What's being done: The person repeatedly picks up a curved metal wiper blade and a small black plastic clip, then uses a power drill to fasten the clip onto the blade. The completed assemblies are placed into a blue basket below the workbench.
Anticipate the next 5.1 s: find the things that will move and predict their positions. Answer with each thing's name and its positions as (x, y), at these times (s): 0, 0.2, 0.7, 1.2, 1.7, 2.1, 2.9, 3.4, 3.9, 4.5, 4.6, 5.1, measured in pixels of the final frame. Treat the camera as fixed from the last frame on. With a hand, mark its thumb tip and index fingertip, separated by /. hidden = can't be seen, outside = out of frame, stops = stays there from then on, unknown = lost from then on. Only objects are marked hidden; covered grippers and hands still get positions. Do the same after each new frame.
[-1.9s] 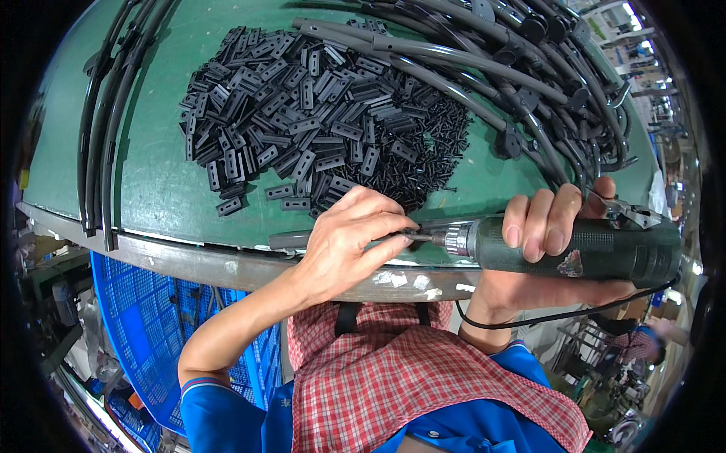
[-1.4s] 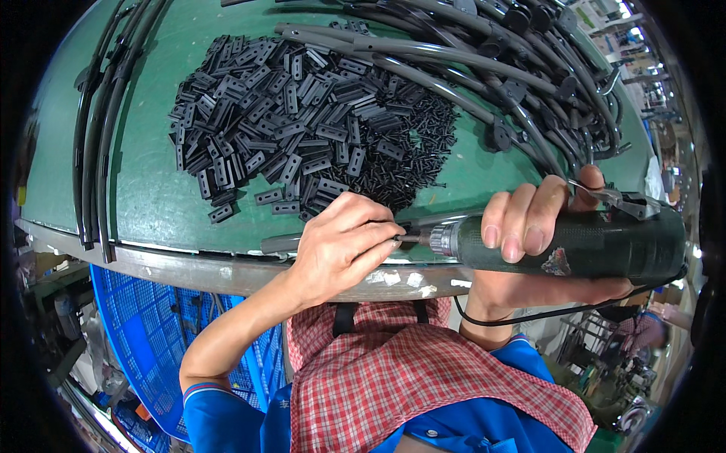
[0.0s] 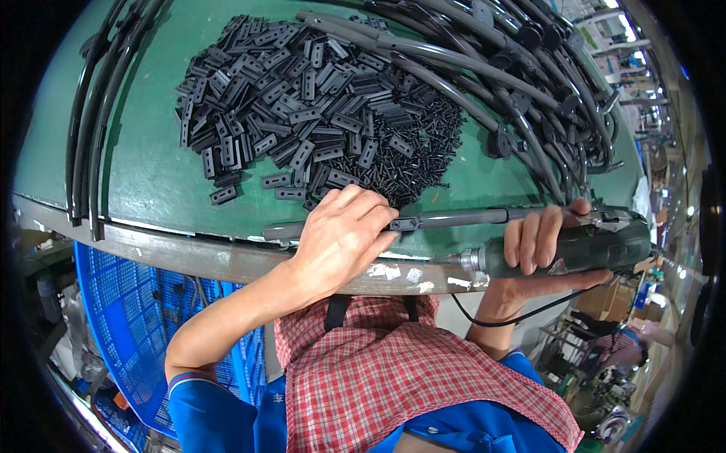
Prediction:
green electric screwdriver: (556, 249) (557, 267) (538, 274) (525, 257) (520, 255) (533, 245) (591, 168) (584, 280) (516, 236) (507, 234) (514, 234) (594, 224)
curved gray metal tube: (465, 219) (487, 225) (336, 45) (131, 22) (114, 34) stops
curved gray metal tube: hidden hidden (521, 89) (521, 89) (548, 104) (592, 98) (558, 223) (510, 217) (490, 221) stops
left hand: (389, 237)/(392, 212) (404, 241)/(399, 221) (189, 154)/(204, 160) outside (498, 97)/(494, 79) (544, 46)/(504, 45) (376, 344)/(367, 282) (365, 254)/(361, 242) (434, 224)/(435, 201) (422, 171)/(424, 159) (425, 167)/(428, 157) (441, 171)/(445, 171)
right hand: (612, 280)/(585, 192) (589, 287)/(566, 226) (562, 279)/(542, 245) (545, 261)/(528, 232) (538, 258)/(521, 231) (557, 245)/(537, 216) (622, 158)/(596, 144) (608, 282)/(586, 246) (551, 229)/(500, 190) (541, 227)/(493, 193) (549, 229)/(500, 194) (625, 274)/(617, 175)

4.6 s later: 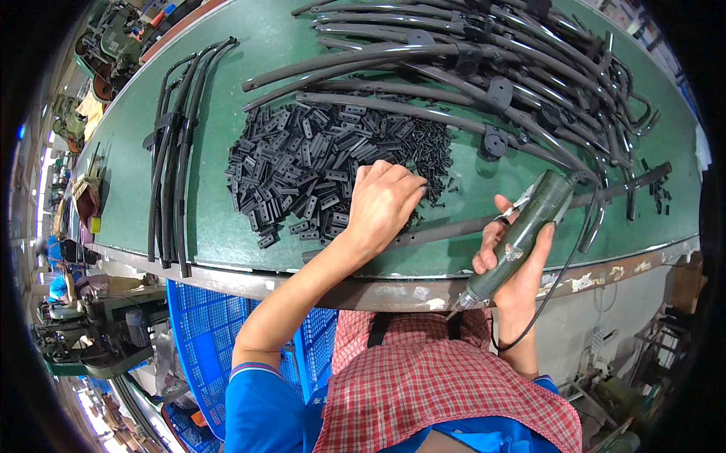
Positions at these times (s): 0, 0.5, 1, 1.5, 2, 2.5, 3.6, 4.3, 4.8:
green electric screwdriver: (520, 238) (572, 203) (567, 220) (552, 221) (541, 227) (538, 228) (561, 240) (476, 228) (528, 227)
curved gray metal tube: (470, 226) (470, 226) (470, 226) (470, 226) (470, 226) (464, 230) (464, 234) (413, 242) (418, 239)
black plastic clip: hidden hidden hidden hidden hidden (391, 246) (411, 249) stops
left hand: (418, 193)/(419, 183) (418, 194)/(427, 193) (422, 202)/(436, 210) (383, 203)/(388, 193) (357, 128)/(359, 116) (386, 252)/(388, 240) (404, 261)/(401, 248) (408, 261)/(402, 253) (405, 256)/(394, 237)
right hand: (558, 223)/(498, 199) (634, 259)/(590, 127) (625, 286)/(597, 143) (600, 223)/(570, 177) (587, 223)/(552, 183) (590, 224)/(551, 184) (622, 263)/(571, 168) (532, 256)/(433, 146) (596, 295)/(537, 133)

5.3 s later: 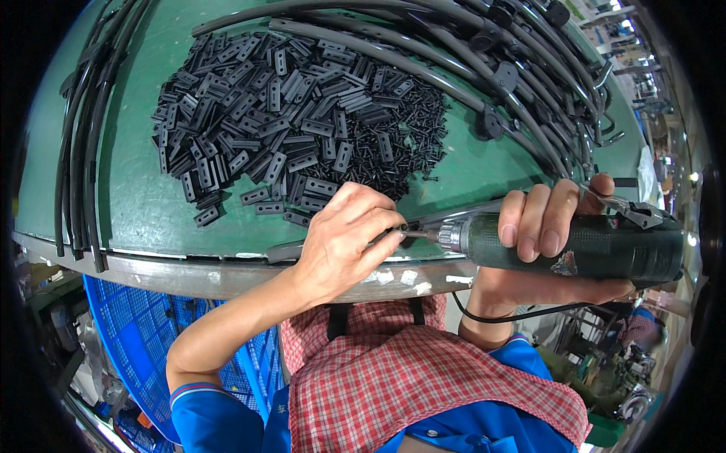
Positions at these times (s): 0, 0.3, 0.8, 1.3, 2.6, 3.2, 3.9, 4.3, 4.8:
green electric screwdriver: (567, 243) (570, 247) (576, 259) (566, 203) (633, 319) (609, 301) (520, 224) (517, 227) (593, 209)
curved gray metal tube: (454, 214) (460, 214) (458, 214) (444, 220) (94, 70) stops
curved gray metal tube: (504, 92) (504, 92) (504, 92) (504, 92) (505, 95) (541, 124) (488, 205) (459, 217) (459, 217)
left hand: (396, 237)/(398, 221) (398, 243)/(403, 227) (392, 243)/(391, 220) (396, 246)/(392, 228) (420, 40)/(434, 26) (469, 95)/(469, 78) (447, 217)/(441, 199) (423, 181)/(428, 167) (403, 184)/(404, 173)
right hand: (630, 308)/(603, 158) (628, 303)/(603, 158) (621, 331)/(596, 155) (617, 234)/(566, 133) (629, 346)/(638, 348) (612, 313)/(613, 290) (553, 220)/(511, 176) (556, 225)/(507, 180) (637, 255)/(615, 146)

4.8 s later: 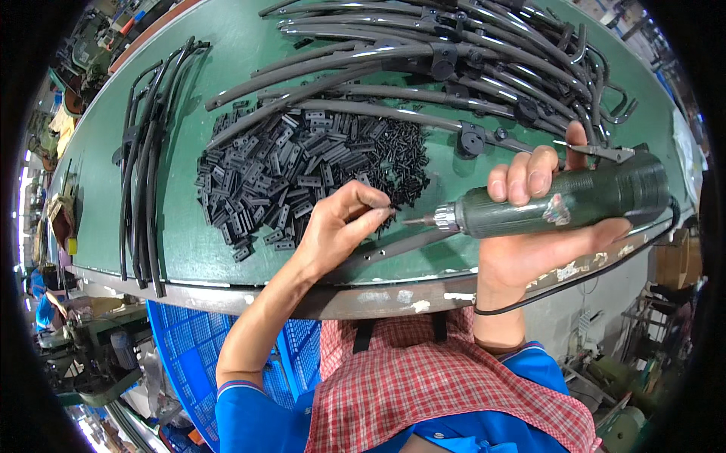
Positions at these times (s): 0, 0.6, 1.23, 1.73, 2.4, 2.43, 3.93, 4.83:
green electric screwdriver: (556, 202) (552, 205) (542, 199) (512, 211) (511, 218) (510, 217) (443, 187) (491, 224)
curved gray metal tube: (429, 238) (429, 238) (429, 238) (429, 238) (429, 238) (429, 238) (404, 237) (390, 242)
black plastic clip: hidden hidden hidden hidden (335, 212) (338, 230) (374, 248) (370, 246)
left hand: (382, 214)/(383, 205) (386, 228)/(386, 220) (389, 241)/(393, 226) (372, 130)/(368, 123) (346, 217)/(341, 197) (349, 230)/(346, 210) (373, 262)/(368, 242) (365, 250)/(364, 236)
right hand: (631, 243)/(570, 119) (624, 243)/(575, 123) (599, 208)/(550, 139) (562, 204)/(521, 168) (558, 205)/(515, 173) (558, 205)/(515, 172) (491, 243)/(420, 125) (589, 286)/(506, 117)

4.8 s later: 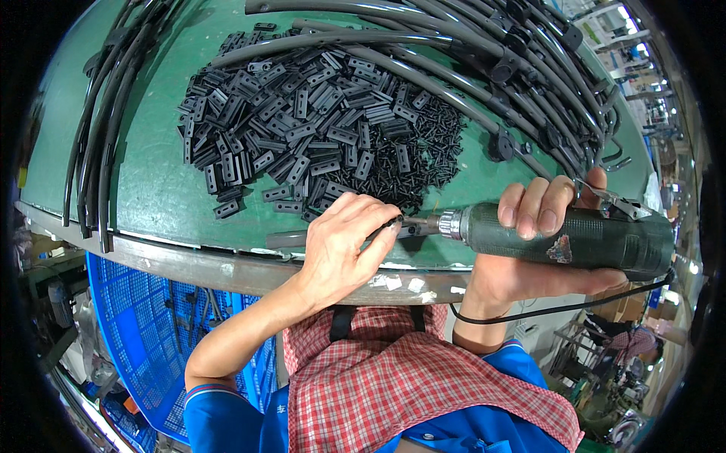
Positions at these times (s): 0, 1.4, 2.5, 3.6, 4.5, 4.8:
green electric screwdriver: (561, 236) (562, 241) (540, 245) (579, 216) (534, 264) (536, 261)
curved gray metal tube: (429, 228) (422, 226) (413, 228) (459, 224) (127, 39) (141, 30)
curved gray metal tube: (357, 36) (357, 36) (357, 36) (357, 36) (357, 36) (425, 46)
left hand: (390, 230)/(392, 214) (364, 216)/(393, 189) (391, 245)/(389, 224) (387, 230)/(388, 216) (87, 133)/(81, 115) (301, 55)/(307, 33)
right hand: (622, 298)/(603, 157) (620, 313)/(570, 140) (571, 313)/(510, 183) (606, 258)/(507, 148) (564, 264)/(550, 234) (562, 261)/(548, 234)

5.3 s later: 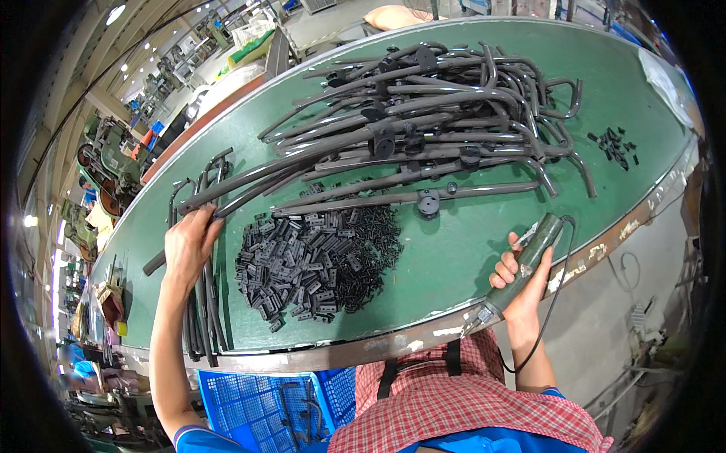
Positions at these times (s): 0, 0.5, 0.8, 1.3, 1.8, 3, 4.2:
green electric screwdriver: (520, 270) (519, 265) (521, 273) (461, 269) (461, 269) (465, 235) (458, 258)
curved gray metal tube: (301, 166) (139, 253) (387, 220) (425, 275) (388, 282) (388, 282) (399, 281)
left hand: (218, 224)/(211, 210) (138, 332)/(129, 323) (300, 322)/(296, 305) (376, 303)/(375, 286) (365, 265)/(362, 261) (367, 286)/(382, 274) (361, 307)/(357, 291)
right hand: (551, 245)/(515, 239) (548, 240)/(511, 236) (556, 251)/(510, 242) (486, 244)/(442, 235) (496, 245)/(439, 232) (523, 219)/(460, 188) (495, 231)/(446, 221)

